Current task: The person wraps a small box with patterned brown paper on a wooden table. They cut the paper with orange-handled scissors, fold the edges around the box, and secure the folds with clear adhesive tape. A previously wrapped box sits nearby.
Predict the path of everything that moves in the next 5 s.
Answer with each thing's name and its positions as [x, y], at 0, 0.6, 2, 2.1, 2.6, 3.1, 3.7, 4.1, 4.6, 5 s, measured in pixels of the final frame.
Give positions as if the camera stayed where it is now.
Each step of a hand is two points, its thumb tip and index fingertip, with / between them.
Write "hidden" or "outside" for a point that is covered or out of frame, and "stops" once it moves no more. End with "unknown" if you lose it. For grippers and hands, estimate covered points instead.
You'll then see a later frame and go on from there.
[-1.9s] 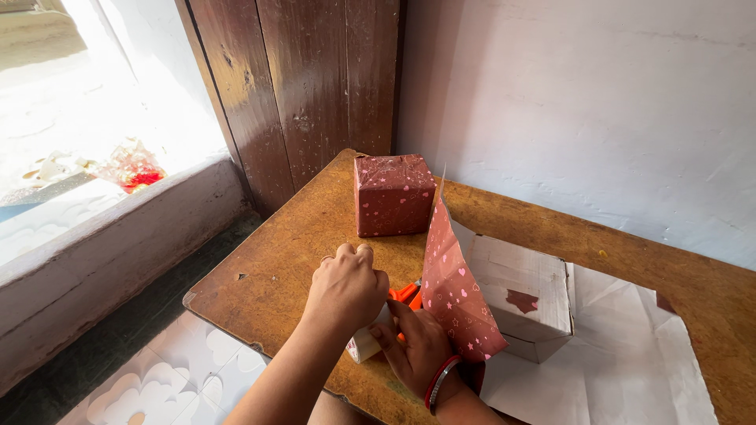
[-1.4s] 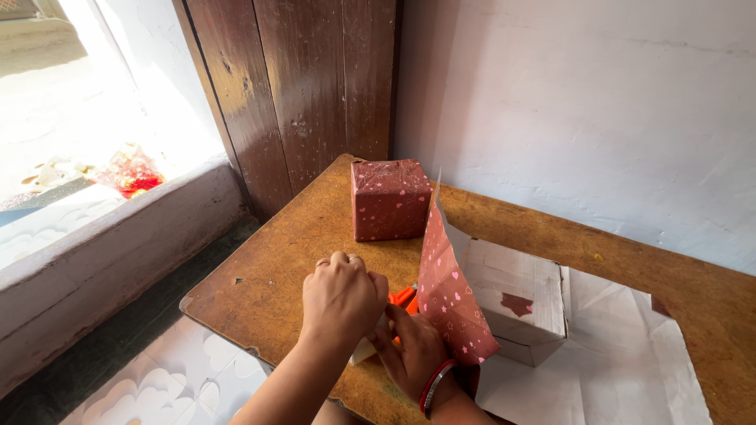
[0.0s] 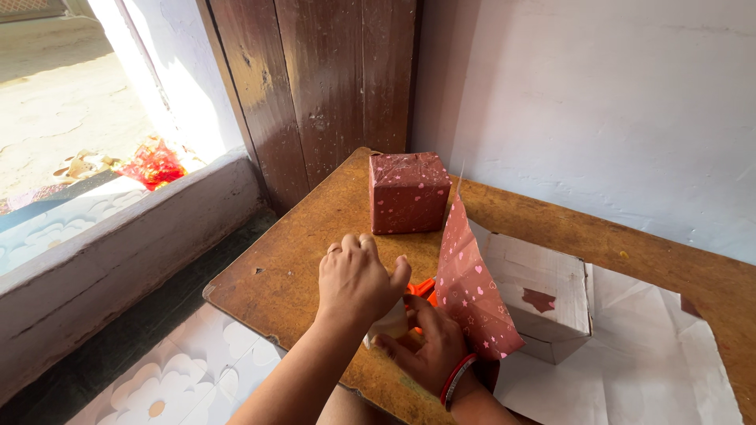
roll of clear tape: [387, 322] [386, 322] [378, 303] [377, 303] [374, 303] [376, 307] [382, 310] [386, 307] [392, 314] [396, 311]
left hand: [400, 257]/[364, 250] [399, 253]/[361, 251] [355, 259]/[362, 251] [353, 264]/[340, 275] [357, 265]/[347, 269] [356, 268]/[347, 274] [370, 257]/[361, 266] [377, 262]/[365, 259] [383, 260]/[369, 255] [394, 256]/[373, 253]
right hand: [378, 339]/[403, 298] [379, 336]/[399, 297] [379, 334]/[396, 296] [378, 333]/[398, 295] [377, 334]/[397, 296] [381, 335]/[396, 290] [387, 331]/[404, 288] [389, 326]/[406, 286] [394, 324]/[421, 278] [398, 326]/[409, 285]

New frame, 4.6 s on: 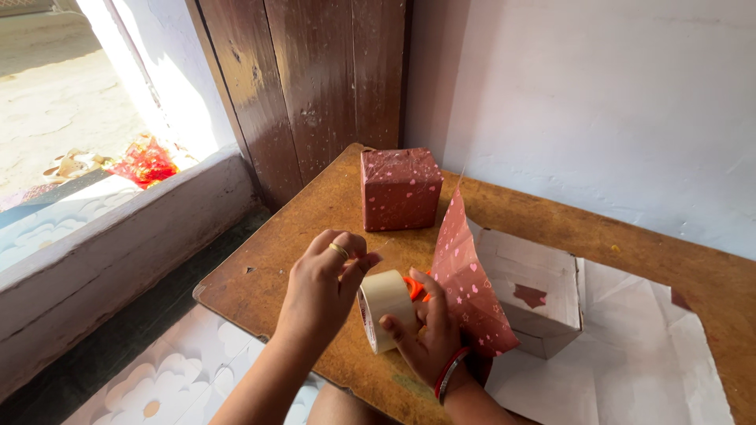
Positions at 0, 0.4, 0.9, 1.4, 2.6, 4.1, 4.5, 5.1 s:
roll of clear tape: [386, 311] [389, 308] [384, 311] [384, 311] [387, 311] [382, 305] [353, 299] [344, 303]
orange-handled scissors: [416, 288] [416, 288] [416, 288] [416, 288] [416, 288] [424, 276] [412, 294] [403, 299]
left hand: [375, 257]/[362, 252] [387, 253]/[365, 249] [383, 252]/[371, 243] [387, 255]/[362, 246] [374, 278]/[377, 260] [378, 307]/[367, 237] [351, 303]/[341, 230] [339, 311]/[335, 234]
right hand: [388, 320]/[415, 274] [392, 322]/[402, 281] [388, 320]/[388, 284] [385, 319]/[386, 278] [385, 322]/[389, 280] [407, 308]/[406, 291] [419, 302]/[442, 278] [445, 321]/[439, 316]

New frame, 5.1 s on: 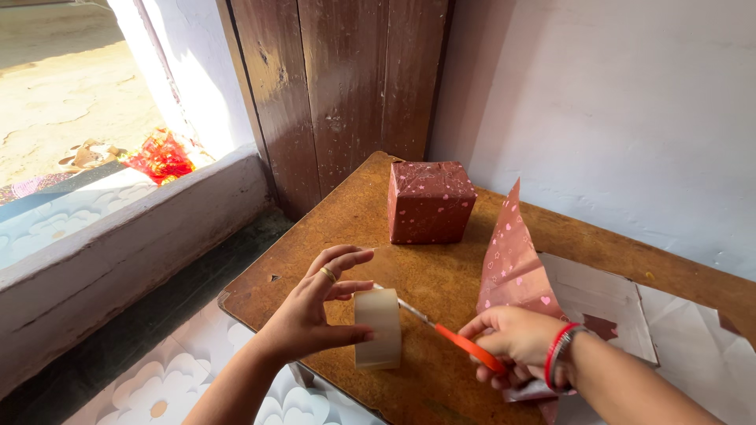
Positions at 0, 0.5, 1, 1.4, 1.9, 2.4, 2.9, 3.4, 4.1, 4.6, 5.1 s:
roll of clear tape: [377, 328] [371, 346] [375, 356] [375, 361] [375, 362] [378, 352] [380, 356] [384, 370] [386, 377] stops
orange-handled scissors: [443, 331] [514, 319] [484, 325] [481, 323] [478, 322] [480, 311] [449, 348] [447, 370] [520, 397] [462, 382] [449, 373]
piece of clear tape: hidden hidden hidden hidden hidden [371, 264] [369, 268] [375, 275] [375, 276] [406, 300] [407, 301]
left hand: [373, 336]/[370, 253] [362, 353]/[371, 265] [368, 364]/[378, 270] [369, 368]/[380, 273] [369, 370]/[380, 274] [373, 355]/[362, 257] [376, 350]/[357, 264] [385, 334]/[354, 275] [386, 344]/[357, 287] [389, 346]/[343, 280] [395, 349]/[345, 282]
right hand: [475, 350]/[466, 342] [535, 356]/[512, 329] [515, 376]/[482, 322] [518, 377]/[479, 319] [511, 361]/[477, 317] [488, 345]/[478, 315] [465, 394]/[471, 347] [456, 414]/[468, 377] [499, 421]/[502, 372] [480, 424]/[455, 386] [452, 418]/[437, 381]

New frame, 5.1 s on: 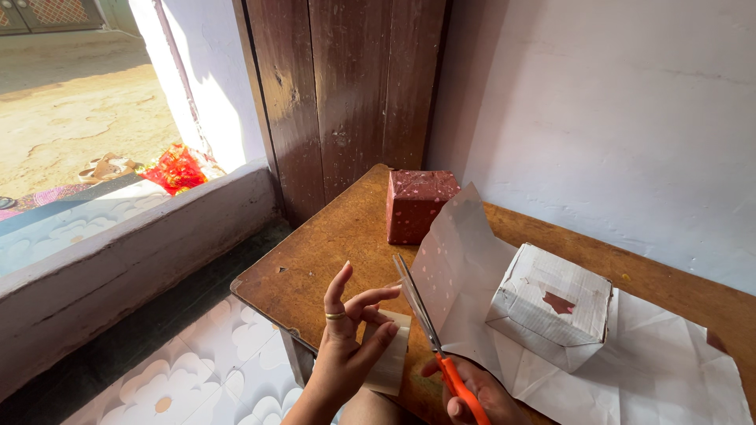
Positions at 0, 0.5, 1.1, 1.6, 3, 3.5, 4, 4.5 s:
roll of clear tape: [386, 352] [386, 353] [385, 353] [384, 355] [386, 351] [401, 359] [414, 360] [403, 349]
orange-handled scissors: [441, 357] [440, 359] [440, 364] [453, 369] [515, 379] [462, 346] [448, 292] [432, 296]
piece of clear tape: [403, 284] [404, 288] [396, 295] [395, 299] [387, 266] [381, 252] [394, 245] [309, 283]
piece of clear tape: hidden hidden hidden hidden [488, 296] [463, 256] [439, 201] [420, 212]
left hand: [391, 327]/[349, 266] [392, 327]/[350, 265] [390, 329]/[349, 269] [391, 328]/[383, 316] [391, 321]/[387, 281] [395, 320]/[353, 254] [402, 330]/[383, 262] [312, 296]/[276, 264]
right hand: [443, 395]/[430, 368] [443, 403]/[428, 378] [436, 415]/[441, 365] outside/[454, 362] [503, 424]/[523, 371] [446, 388]/[460, 347] [426, 318]/[439, 299] [413, 316]/[429, 304]

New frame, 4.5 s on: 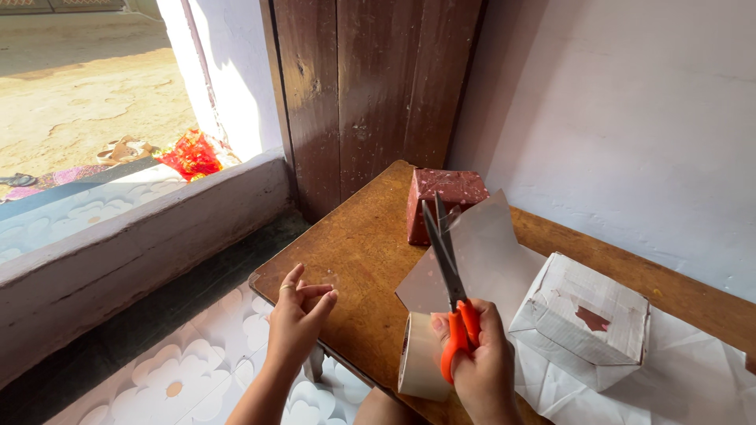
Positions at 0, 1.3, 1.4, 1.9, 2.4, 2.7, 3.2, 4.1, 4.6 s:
orange-handled scissors: [458, 303] [463, 301] [460, 303] [449, 307] [443, 305] [440, 295] [443, 294] [442, 297] [446, 303]
piece of clear tape: [330, 281] [310, 267] [310, 269] hidden hidden hidden [315, 278] stops
piece of clear tape: [450, 215] [456, 213] [453, 216] [424, 228] [410, 222] [395, 173] [270, 296] [264, 304] hidden
left hand: [332, 295]/[297, 259] [320, 280]/[303, 261] [320, 283]/[299, 262] [359, 224]/[335, 189] [428, 234]/[417, 228] [385, 185]/[382, 180] [271, 291]/[268, 307] [273, 296]/[230, 318] [366, 311]/[332, 285]

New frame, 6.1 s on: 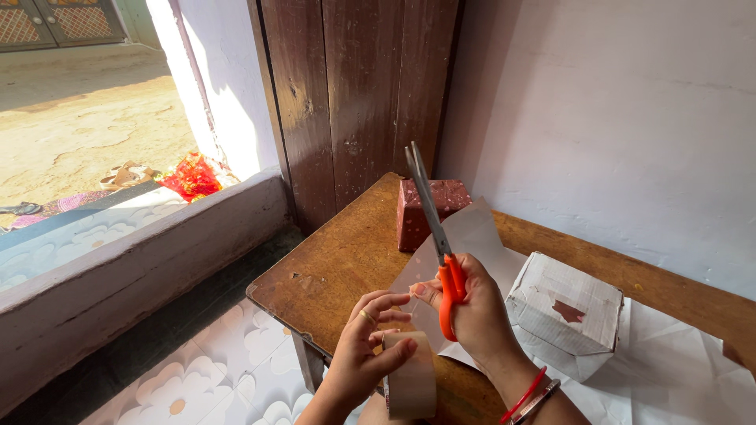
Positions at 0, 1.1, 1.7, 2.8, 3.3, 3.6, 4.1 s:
orange-handled scissors: [446, 262] [528, 346] [496, 340] [497, 343] [496, 343] [501, 344] [508, 336]
piece of clear tape: hidden hidden hidden hidden hidden [412, 304] [382, 281]
left hand: [414, 344]/[408, 301] [417, 362]/[405, 303] [420, 364]/[406, 303] [419, 359]/[404, 297] [421, 361]/[406, 301] [422, 363]/[400, 293] [420, 363]/[366, 280]
right hand: [417, 287]/[436, 277] [557, 411]/[522, 345] [519, 390]/[489, 345] [519, 404]/[499, 365] [527, 402]/[515, 370] [524, 398]/[524, 369] [506, 373]/[509, 371]

